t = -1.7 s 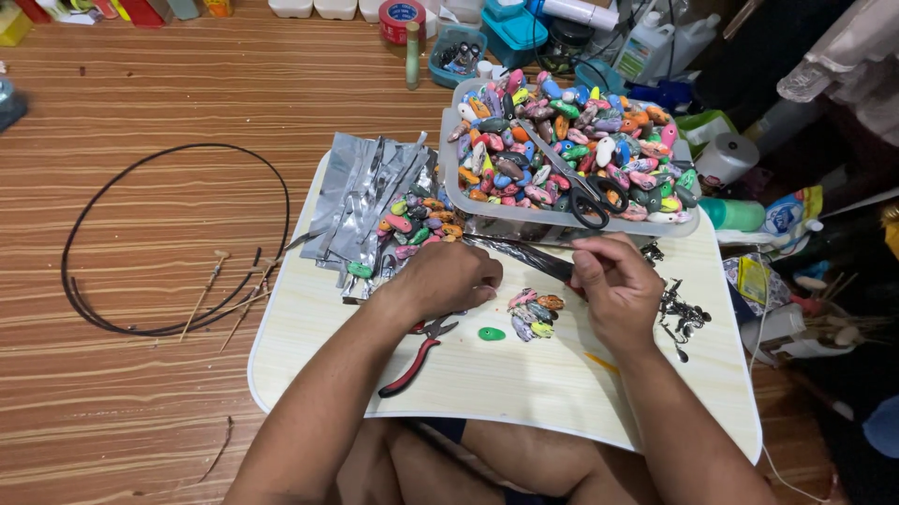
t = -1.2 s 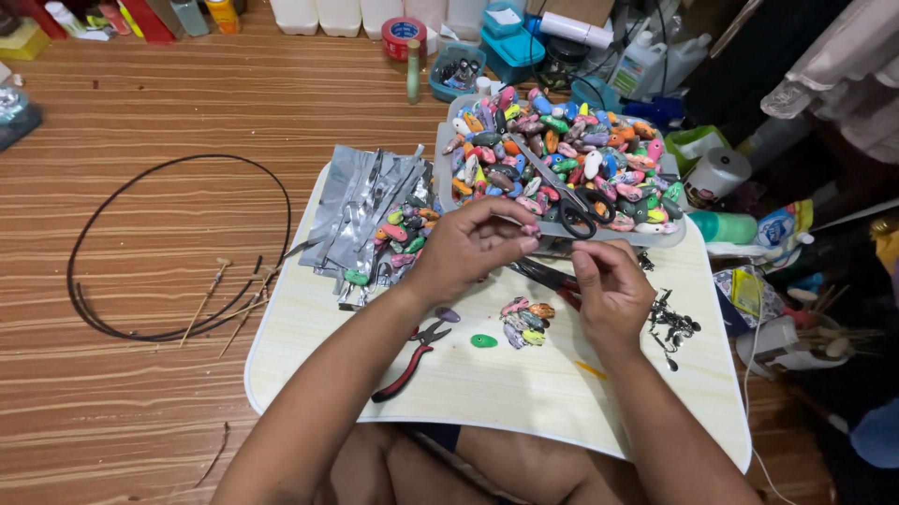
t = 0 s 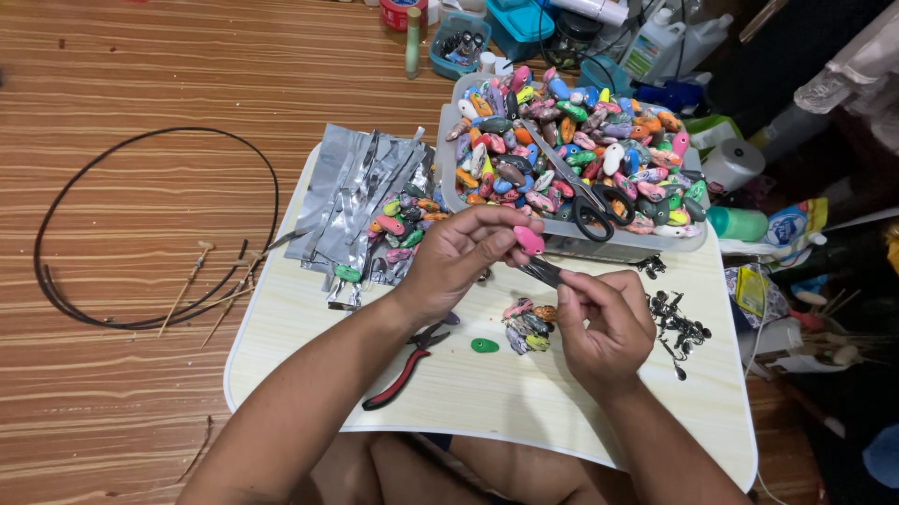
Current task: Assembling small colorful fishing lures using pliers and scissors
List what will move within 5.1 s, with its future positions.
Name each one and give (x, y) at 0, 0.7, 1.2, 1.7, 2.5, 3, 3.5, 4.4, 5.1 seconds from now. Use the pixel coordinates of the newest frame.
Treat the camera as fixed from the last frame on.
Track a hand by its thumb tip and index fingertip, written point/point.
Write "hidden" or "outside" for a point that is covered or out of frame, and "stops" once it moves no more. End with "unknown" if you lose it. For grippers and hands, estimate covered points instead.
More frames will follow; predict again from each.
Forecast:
pink oval lure body: (528, 240) (533, 247) (533, 247) (550, 270) (552, 274) (551, 276) (553, 282) stops
left hand: (508, 232)/(527, 215) (513, 240)/(532, 223) (514, 241)/(532, 226) (529, 268)/(550, 252) (534, 270)/(548, 257) (533, 270)/(548, 257) (536, 279)/(552, 264) (539, 288)/(546, 279) (538, 278)/(546, 270)
right hand: (565, 284)/(568, 271) (563, 284)/(568, 272) (565, 283)/(567, 271) (565, 288)/(568, 278) (568, 290)/(568, 280) (567, 292)/(565, 285) (567, 292)/(565, 287) (554, 291)/(549, 286) (549, 293)/(547, 288)

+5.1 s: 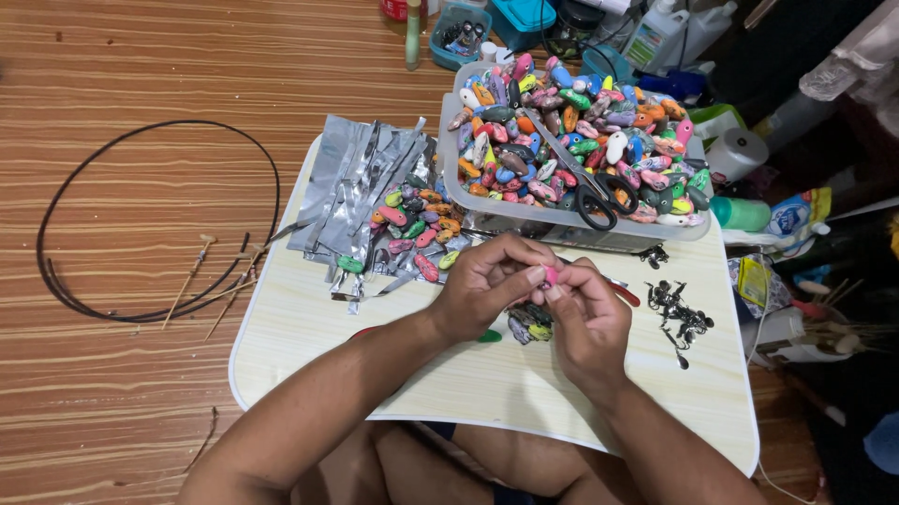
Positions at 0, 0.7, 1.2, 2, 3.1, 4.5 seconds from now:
pink oval lure body: (549, 275) (548, 275) (537, 250) (535, 256) hidden (531, 277)
left hand: (540, 271)/(548, 263) (541, 269)/(546, 269) (520, 241)/(542, 224) (545, 274)/(535, 243) (542, 277)/(551, 258) (537, 280)/(539, 267)
right hand: (550, 286)/(549, 281) (550, 287)/(545, 278) (543, 284)/(543, 264) (528, 288)/(537, 276) (555, 280)/(566, 257) (544, 283)/(546, 252)

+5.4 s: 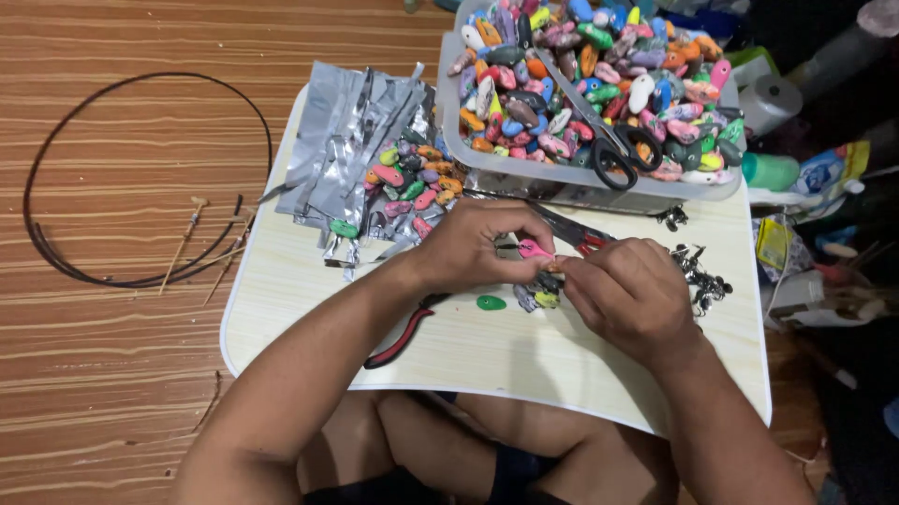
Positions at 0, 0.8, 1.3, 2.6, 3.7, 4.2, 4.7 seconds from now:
pink oval lure body: (534, 250) (538, 250) (588, 223) (585, 239) stops
thin threading stick: (508, 245) (512, 244) (568, 207) hidden hidden hidden hidden
left hand: (544, 263)/(547, 251) (542, 255)/(549, 249) (543, 226)/(543, 203) (552, 238)/(562, 233) (554, 241)/(563, 235) (557, 244)/(571, 238) (552, 230)/(564, 225)
right hand: (565, 260)/(566, 263) (578, 262)/(572, 255) (601, 228)/(606, 214) (588, 241)/(581, 228) (579, 252)/(598, 229) (578, 244)/(592, 233) (597, 241)/(600, 230)

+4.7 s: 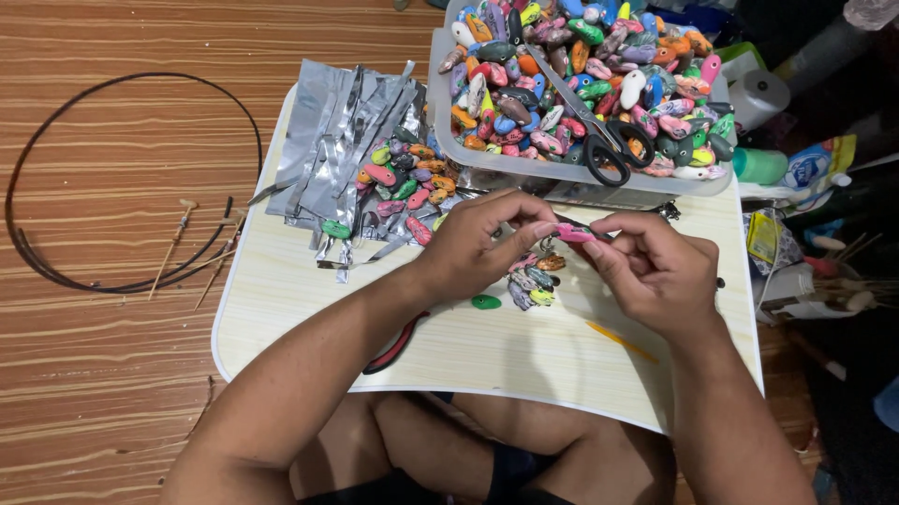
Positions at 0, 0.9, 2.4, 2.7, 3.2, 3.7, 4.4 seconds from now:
pink oval lure body: (573, 233) (569, 230) (554, 260) (556, 258) (562, 253) (554, 262) hidden
left hand: (544, 227)/(556, 222) (541, 229)/(554, 222) (555, 249)/(565, 249) (553, 246)/(563, 247) (562, 258)/(569, 240) (561, 248)/(561, 238) (559, 248)/(561, 245)
right hand: (589, 238)/(592, 227) (606, 230)/(610, 229) (582, 253)/(583, 254) (587, 251)/(586, 253) (579, 245)/(582, 240) stops

